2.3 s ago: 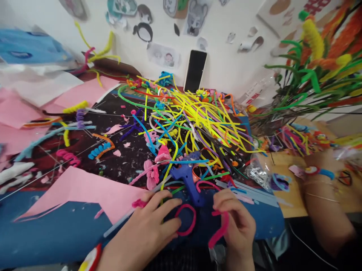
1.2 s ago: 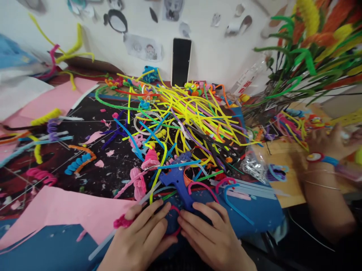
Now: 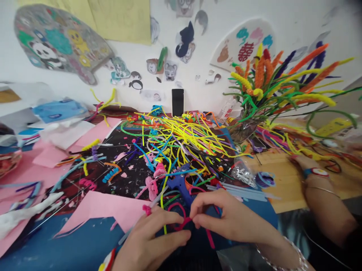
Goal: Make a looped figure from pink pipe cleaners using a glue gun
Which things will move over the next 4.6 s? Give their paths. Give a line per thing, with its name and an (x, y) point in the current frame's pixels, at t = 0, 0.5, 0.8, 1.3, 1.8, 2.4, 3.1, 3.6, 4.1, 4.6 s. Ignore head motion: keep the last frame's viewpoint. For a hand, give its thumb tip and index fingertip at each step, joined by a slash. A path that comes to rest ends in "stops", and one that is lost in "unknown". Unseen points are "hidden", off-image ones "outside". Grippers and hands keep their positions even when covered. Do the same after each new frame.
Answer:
short pink pipe cleaner: (184, 223) (187, 254) (176, 266) (164, 240) (172, 235) (130, 216) (87, 226) (132, 208) (169, 219) hidden
blue glue gun: (179, 185) (179, 185) (179, 185) (179, 185) (179, 185) (177, 182) (214, 175) (221, 197) (207, 204) (205, 197)
light blue and white pipe cleaner scraps: hidden hidden hidden hidden hidden hidden (203, 161) (205, 182) (189, 201) (176, 206)
left hand: (181, 233)/(191, 234) outside (155, 242)/(165, 254) (149, 220)/(156, 238) (159, 213)/(162, 232) (110, 203)/(119, 221) (69, 201)/(78, 218) (121, 198)/(130, 201) (194, 216)/(184, 194) (167, 209)/(171, 220)
right hand: (194, 215)/(190, 222) (198, 251)/(193, 257) (202, 260)/(200, 261) (185, 221)/(185, 231) (180, 210)/(180, 232) (184, 189)/(183, 177) (216, 178)/(209, 177) (224, 192)/(208, 198) (206, 204)/(194, 210) (209, 198)/(193, 199)

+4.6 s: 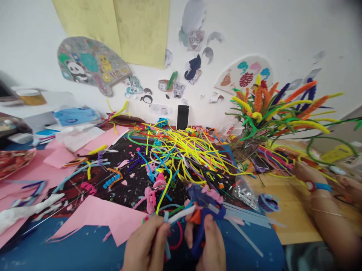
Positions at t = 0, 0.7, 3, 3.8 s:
short pink pipe cleaner: hidden hidden (98, 223) (185, 258)
blue glue gun: (204, 215) (209, 213) (213, 213) (227, 224)
light blue and white pipe cleaner scraps: (174, 219) (97, 193) stops
right hand: (208, 215)/(192, 215) (213, 213)/(193, 218) (208, 241)/(203, 217) (201, 235)/(202, 230)

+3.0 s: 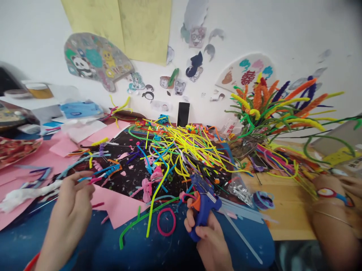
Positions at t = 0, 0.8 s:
short pink pipe cleaner: (96, 205) (175, 240)
blue glue gun: (204, 202) (216, 212)
left hand: (91, 184)/(93, 173) (182, 221)/(180, 230)
right hand: (197, 226)/(194, 205) (191, 221)/(193, 217)

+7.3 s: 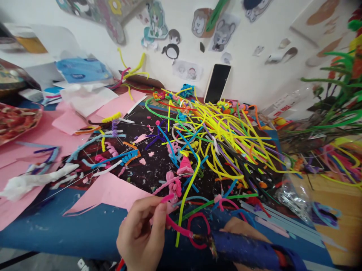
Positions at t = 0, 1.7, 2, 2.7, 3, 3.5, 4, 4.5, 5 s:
short pink pipe cleaner: (169, 219) (162, 224) (165, 228) (187, 241) (194, 241) (192, 229) (191, 227) (194, 232) (203, 238)
blue glue gun: hidden (256, 244) (274, 241) (270, 221) (267, 212) (245, 190) (236, 195) (235, 198) (235, 198)
left hand: (162, 202)/(164, 203) (157, 202)/(156, 205) (161, 205)/(161, 207) (179, 213)/(182, 213) (186, 213)/(191, 213) (186, 206)/(190, 207) (184, 205)/(188, 205) (188, 210)/(190, 208) (204, 216)/(204, 217)

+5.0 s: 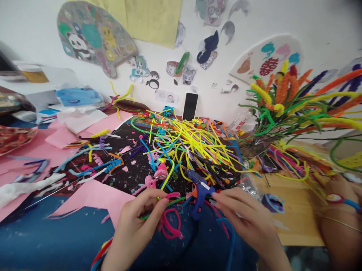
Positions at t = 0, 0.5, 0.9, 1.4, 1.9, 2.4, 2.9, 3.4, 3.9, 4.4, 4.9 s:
short pink pipe cleaner: (164, 214) (161, 213) (189, 202) hidden hidden hidden (184, 224) (194, 219) (205, 221) (212, 217) (187, 223)
pink pipe cleaner ring: (171, 224) (171, 224) (171, 224) (171, 224) (171, 224) (171, 224) (171, 224) (171, 224) (173, 214) (177, 227) (177, 230)
left hand: (165, 198)/(167, 201) (162, 198)/(165, 200) (181, 205)/(182, 207) (207, 208)/(206, 210) (232, 219)/(226, 219) (225, 231)/(213, 218) (149, 240)/(156, 240) (171, 245)/(168, 220) (172, 224)/(166, 215) (166, 233)/(171, 238) (179, 259)/(180, 226)
right hand: (225, 203)/(215, 195) (204, 201)/(197, 193) (269, 165)/(268, 157) (314, 166)/(315, 152) (239, 222)/(226, 205) (221, 227)/(210, 214) (196, 223)/(190, 220) (205, 219)/(203, 216) (214, 220)/(213, 217) (219, 218)/(219, 214) (197, 218)/(192, 218)

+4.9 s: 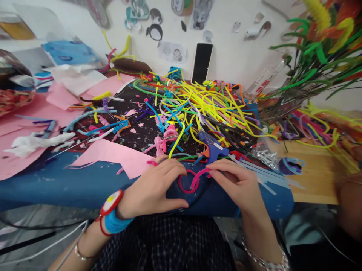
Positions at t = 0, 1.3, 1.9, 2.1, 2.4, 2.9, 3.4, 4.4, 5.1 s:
short pink pipe cleaner: (199, 175) (189, 169) stops
left hand: (191, 202)/(191, 177) (193, 189)/(191, 153) (191, 185)/(190, 153) (191, 186)/(190, 154) (191, 187)/(190, 154) (190, 187)/(190, 156) (184, 180)/(184, 176) (185, 179)/(184, 179) (185, 180)/(185, 180)
right hand: (210, 170)/(205, 170) (201, 171)/(190, 169) (199, 171)/(189, 169) (200, 171)/(191, 170) (199, 171)/(193, 171) (200, 170)/(194, 170) (200, 170)/(193, 171) (200, 171)/(192, 172) (200, 170)/(194, 170)

